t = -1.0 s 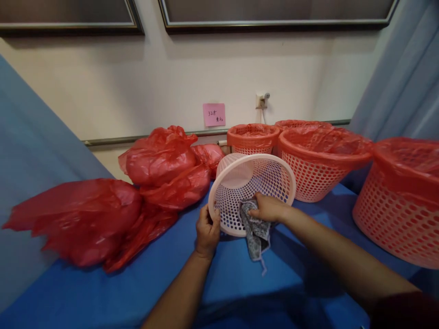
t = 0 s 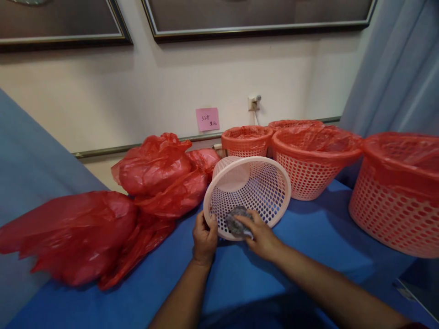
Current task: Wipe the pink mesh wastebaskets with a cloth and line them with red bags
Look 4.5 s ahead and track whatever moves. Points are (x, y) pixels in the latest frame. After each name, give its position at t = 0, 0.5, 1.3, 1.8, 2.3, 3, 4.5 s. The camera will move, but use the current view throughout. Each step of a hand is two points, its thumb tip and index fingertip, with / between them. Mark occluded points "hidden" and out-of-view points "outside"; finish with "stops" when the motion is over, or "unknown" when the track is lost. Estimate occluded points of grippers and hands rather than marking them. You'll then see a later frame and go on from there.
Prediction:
light pink mesh wastebasket: (246, 194) (247, 196) (243, 188) (242, 193) (244, 185) (238, 194) (242, 188)
gray cleaning cloth: (239, 222) (275, 199) (265, 199) (262, 202) (245, 215) (242, 225) (261, 205)
left hand: (214, 216)/(211, 210) (217, 216)/(207, 210) (234, 225)/(233, 232) (213, 221)/(211, 222) (238, 228)/(240, 229) (205, 217)/(204, 218) (217, 220)/(219, 227)
right hand: (249, 240)/(233, 219) (280, 221)/(266, 215) (274, 215)/(261, 210) (271, 222)/(257, 218) (254, 231)/(241, 218) (259, 242)/(240, 232) (269, 222)/(260, 207)

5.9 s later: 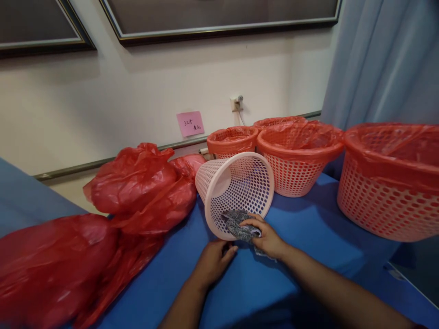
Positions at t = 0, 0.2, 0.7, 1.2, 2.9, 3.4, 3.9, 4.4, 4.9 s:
light pink mesh wastebasket: (235, 193) (230, 193) (226, 201) (229, 195) (227, 194) (224, 205) (222, 201) (220, 201) hidden
gray cleaning cloth: (240, 226) (238, 228) (236, 234) (240, 227) (229, 217) (221, 157) (265, 218) (255, 180) (216, 246)
left hand: (236, 248)/(237, 249) (225, 240)/(228, 244) (205, 240)/(209, 245) (221, 242)/(222, 244) (206, 243)/(207, 243) (206, 242)/(207, 247) (207, 242)/(208, 250) (207, 240)/(211, 249) unknown
right hand: (250, 239)/(239, 226) (254, 240)/(241, 229) (250, 251)/(235, 239) (255, 239)/(243, 230) (245, 245)/(228, 243) (242, 173)/(228, 166) (270, 229)/(261, 217) (260, 193)/(256, 170) (230, 278)/(217, 278)

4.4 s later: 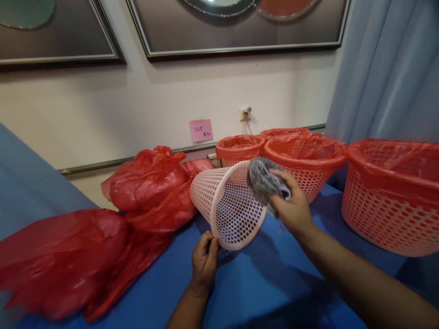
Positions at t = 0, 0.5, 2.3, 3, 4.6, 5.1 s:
light pink mesh wastebasket: (229, 202) hidden (238, 202) (231, 208) (230, 208) (223, 200)
gray cleaning cloth: (265, 184) (223, 245) (202, 255) (261, 228) (274, 191) (261, 236)
right hand: (268, 195)/(266, 175) (236, 277)/(224, 275) (221, 284)/(220, 281) (277, 241)/(263, 241) (274, 197)/(273, 186) (257, 239)/(259, 229)

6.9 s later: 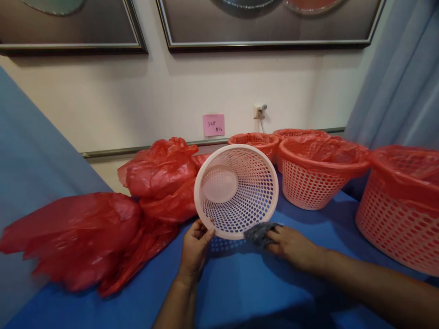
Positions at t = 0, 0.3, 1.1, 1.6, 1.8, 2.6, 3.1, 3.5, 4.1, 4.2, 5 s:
light pink mesh wastebasket: (235, 191) (233, 190) (240, 198) (255, 204) (255, 204) (255, 202) (254, 203) (243, 176) (251, 183) stops
gray cleaning cloth: (261, 235) (288, 193) (326, 172) (246, 247) (236, 211) (243, 227) (277, 232) (308, 233) (284, 255) (285, 254) (280, 255)
red plastic bag: (139, 254) (139, 254) (139, 254) (139, 254) (139, 254) (139, 254) (139, 254) (139, 254) (139, 254) (139, 254) (158, 262)
left hand: (216, 229)/(212, 218) (212, 229)/(208, 217) (208, 226)/(203, 220) (218, 228)/(216, 230) (216, 228)/(215, 231) (230, 239)/(234, 241) (223, 234)/(225, 242) (210, 185)/(213, 197) (212, 182)/(214, 190) (211, 211)/(209, 216) (185, 265)/(188, 265)
right hand: (272, 247)/(270, 252) (298, 209)/(281, 205) (314, 191)/(321, 176) (256, 269)/(239, 243) (248, 225)/(237, 206) (249, 229)/(246, 210) (282, 236)/(279, 221) (321, 235)/(316, 229) (295, 257)/(288, 236) (295, 255)/(289, 236) (269, 291)/(253, 277)

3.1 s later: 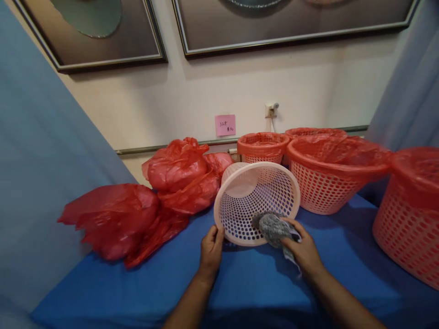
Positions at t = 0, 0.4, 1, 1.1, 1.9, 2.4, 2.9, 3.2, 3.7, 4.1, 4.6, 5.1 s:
light pink mesh wastebasket: (257, 201) (243, 175) (254, 181) stops
gray cleaning cloth: (277, 231) (312, 235) (285, 254) (286, 253) (274, 254) (264, 252) (274, 255) (321, 242) (325, 240) stops
red plastic bag: (157, 235) (157, 235) (157, 235) (157, 235) (169, 245) (203, 276) (209, 279) (223, 257) (228, 247) (212, 257) (233, 263) (211, 272)
left hand: (224, 227)/(226, 235) (211, 182)/(215, 193) (215, 179)/(218, 187) (214, 205)/(212, 210) (191, 250)/(194, 251) (204, 274)/(205, 255) (193, 263)/(195, 253) (206, 245)/(202, 235) (175, 262)/(178, 251) (129, 277)/(118, 264) (195, 303)/(198, 281) (173, 245)/(188, 251)
right hand: (282, 235)/(281, 221) (323, 239)/(320, 233) (294, 258)/(289, 236) (294, 256)/(291, 236) (263, 284)/(248, 269) (251, 273)/(238, 260) (291, 251)/(279, 235) (291, 249)/(291, 230) (268, 236)/(267, 234) (274, 237)/(273, 234) (275, 238)/(269, 244) (264, 265)/(249, 257)

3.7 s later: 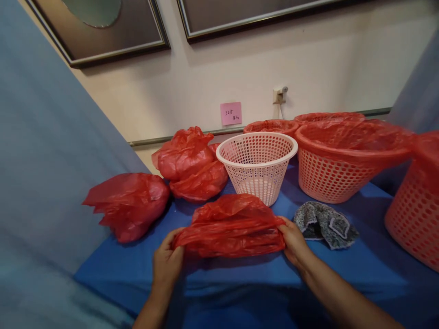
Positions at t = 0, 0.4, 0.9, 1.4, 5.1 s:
red plastic bag: (231, 228) (216, 236) (235, 242) (215, 248) (229, 255)
left hand: (184, 240)/(186, 230) (145, 249)/(135, 239) (201, 273)/(204, 256) (180, 225)/(195, 230) unknown
right hand: (271, 220)/(269, 219) (276, 222)/(275, 219) (277, 222)/(271, 228) (264, 245)/(251, 238) (297, 226)/(293, 221)

